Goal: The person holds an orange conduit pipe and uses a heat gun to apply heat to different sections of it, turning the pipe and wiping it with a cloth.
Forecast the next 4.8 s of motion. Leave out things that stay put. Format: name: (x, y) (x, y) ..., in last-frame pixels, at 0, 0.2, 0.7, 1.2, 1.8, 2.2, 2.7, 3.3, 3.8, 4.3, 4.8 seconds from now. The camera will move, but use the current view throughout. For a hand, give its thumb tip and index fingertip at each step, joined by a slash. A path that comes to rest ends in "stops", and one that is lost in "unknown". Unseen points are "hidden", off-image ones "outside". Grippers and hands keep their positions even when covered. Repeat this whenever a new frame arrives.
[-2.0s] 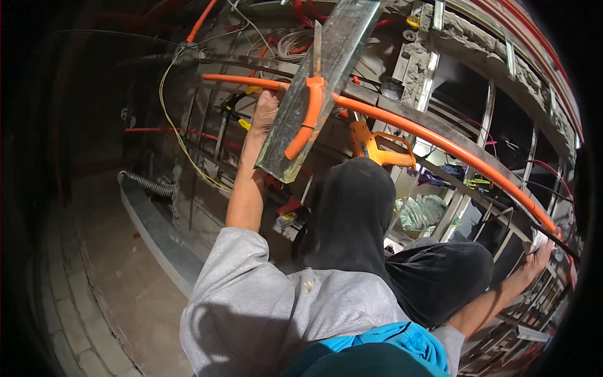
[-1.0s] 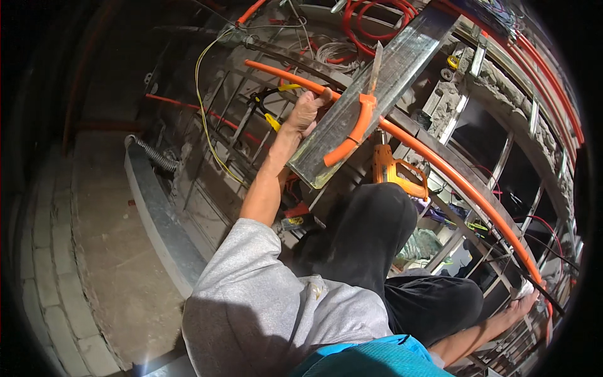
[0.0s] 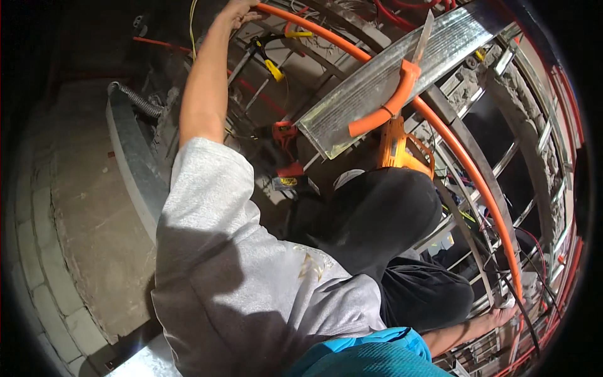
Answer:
long orange conduit pipe: (426, 113) (418, 111) (419, 123) (423, 126) (445, 161) (457, 175) (457, 176) (457, 182) (514, 240) (502, 220) (498, 191)
white cloth: (508, 303) (508, 297) (507, 306) (506, 302) (501, 305) (503, 286) (504, 279) (507, 287) (529, 343) (512, 341) (492, 338)
left hand: outside/(247, 3) (245, 5)/(248, 11) (247, 13)/(253, 15) (244, 12)/(252, 17) (245, 25)/(254, 24) (235, 15)/(237, 23) (222, 21)/(218, 22) (472, 130)/(490, 113) (502, 234)/(513, 224) (499, 249)/(497, 229) (499, 217)/(502, 207)
right hand: (521, 293)/(518, 287) (519, 295)/(516, 289) (517, 297)/(515, 291) (518, 299)/(518, 292) (508, 307)/(510, 297) (522, 287)/(520, 283) (523, 281)/(519, 278) (526, 293)/(522, 288) unknown

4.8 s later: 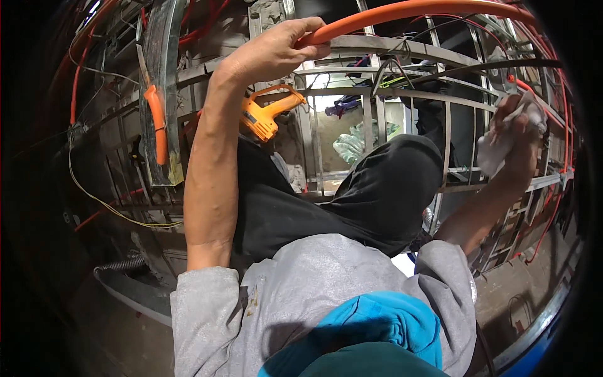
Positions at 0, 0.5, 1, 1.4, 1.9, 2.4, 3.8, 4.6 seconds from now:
long orange conduit pipe: (301, 42) (306, 47) (315, 81) (321, 75) (320, 76) (304, 74) (246, 93) (202, 108)
yellow-orange heat gun: (262, 118) (262, 118) (262, 118) (262, 118) (262, 118) (262, 118) (252, 117) (264, 97)
white cloth: (504, 137) (292, 17) (166, 27) (171, 33) (158, 43) (160, 24) stops
left hand: (330, 52)/(330, 44) (309, 62)/(312, 55) (343, 86)/(351, 74) (332, 84)/(334, 84) (320, 93)/(334, 85) (309, 100)/(309, 92) (244, 116)/(240, 117) (199, 126)/(204, 123)
right hand: (528, 111)/(513, 98) outside (159, 20)/(157, 2) (161, 19)/(164, 7) (170, 25)/(168, 17) (154, 63)/(149, 55) (268, 119)/(267, 112) (280, 104)/(292, 106)

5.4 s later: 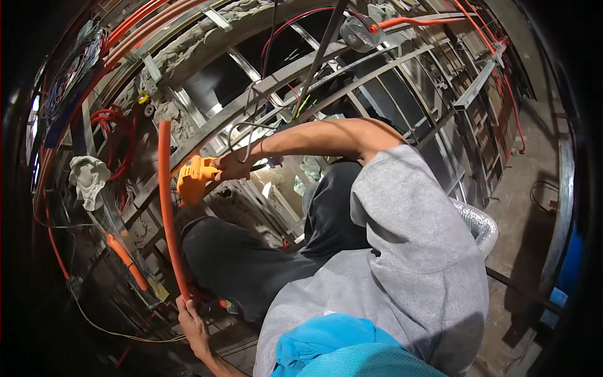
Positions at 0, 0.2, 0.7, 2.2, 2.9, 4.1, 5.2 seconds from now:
long orange conduit pipe: (181, 283) (191, 292) (206, 300) (213, 226) (214, 227) (217, 232) (213, 235)
yellow-orange heat gun: (196, 179) (199, 174) (203, 162) (220, 125) (212, 161) (224, 163) (220, 179)
left hand: (187, 299)/(190, 298) (196, 307)/(196, 304) (208, 309)/(208, 308) (216, 237)/(213, 236) (219, 231)/(216, 229) (220, 226)/(218, 229) (218, 226)/(215, 228)
right hand: (219, 183)/(222, 181) (221, 178)/(224, 174) (220, 160)/(224, 160) (238, 133)/(242, 128) (239, 164)/(237, 154) (249, 167)/(246, 159) (247, 180)/(243, 172)

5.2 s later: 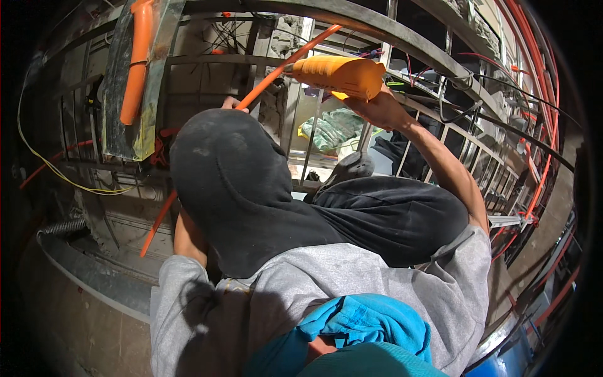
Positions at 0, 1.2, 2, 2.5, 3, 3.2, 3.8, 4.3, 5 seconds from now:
long orange conduit pipe: (237, 108) (231, 109) (231, 111) (215, 138) (214, 137) (215, 137) (219, 134) (218, 135) (237, 116)
yellow-orange heat gun: (339, 75) (347, 61) (383, 57) (351, 65) (375, 54) (381, 55) (353, 65) (388, 59) (364, 69)
right hand: (347, 101)/(346, 89) (352, 87)/(353, 78) (379, 66)/(379, 61) (362, 91)/(361, 79) (376, 77)/(379, 73) (381, 76)/(385, 74) (363, 92)/(360, 79) (387, 78)/(387, 68) (365, 96)/(358, 83)

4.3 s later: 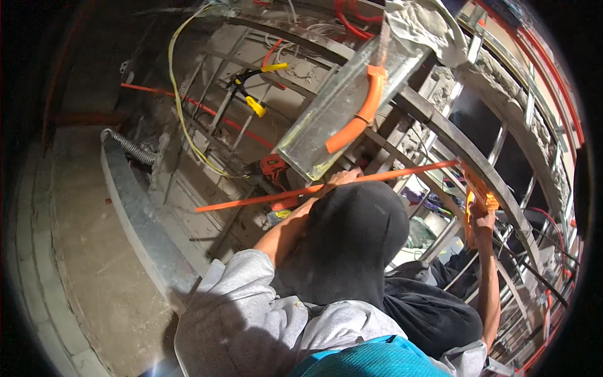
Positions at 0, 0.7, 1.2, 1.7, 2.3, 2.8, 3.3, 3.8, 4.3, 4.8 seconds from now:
long orange conduit pipe: (330, 186) (354, 181) (351, 178) (352, 175) (354, 174) (349, 176) (368, 170) (377, 171) stops
yellow-orange heat gun: (480, 191) (461, 195) (486, 188) (464, 187) (489, 197) (453, 199) (475, 209) (449, 218) (493, 218) (451, 219)
left hand: (367, 187)/(360, 178) (369, 181)/(361, 180) (364, 181)/(354, 174) (362, 177)/(354, 170) (362, 176)/(350, 170) (363, 176)/(354, 170) (382, 174)/(376, 167) (387, 175)/(383, 172) (386, 175)/(379, 173) (389, 176)/(382, 171)
right hand: (473, 207)/(476, 199) (453, 216)/(453, 203) (474, 201)/(477, 195) (455, 210)/(460, 203) (474, 206)/(476, 206) (446, 221)/(452, 211) (460, 227)/(467, 217) (441, 242)/(448, 230) (474, 229)/(479, 228) (443, 242)/(453, 227)

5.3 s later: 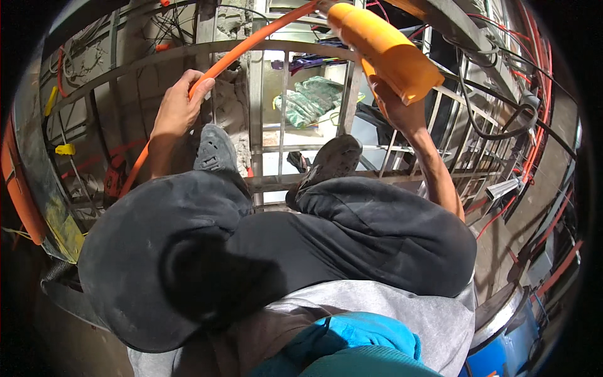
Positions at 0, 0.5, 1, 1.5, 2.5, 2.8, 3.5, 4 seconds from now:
yellow-orange heat gun: (383, 50) (368, 53) (332, 80) (380, 46) (342, 76) (379, 47) (389, 46) (343, 71)
right hand: (373, 82)/(379, 67) (365, 87)/(369, 72) (346, 121)/(345, 99) (368, 80)/(374, 66) (348, 111)/(350, 84) (371, 81)/(376, 67) (379, 75)/(383, 73) (345, 105)/(346, 86)

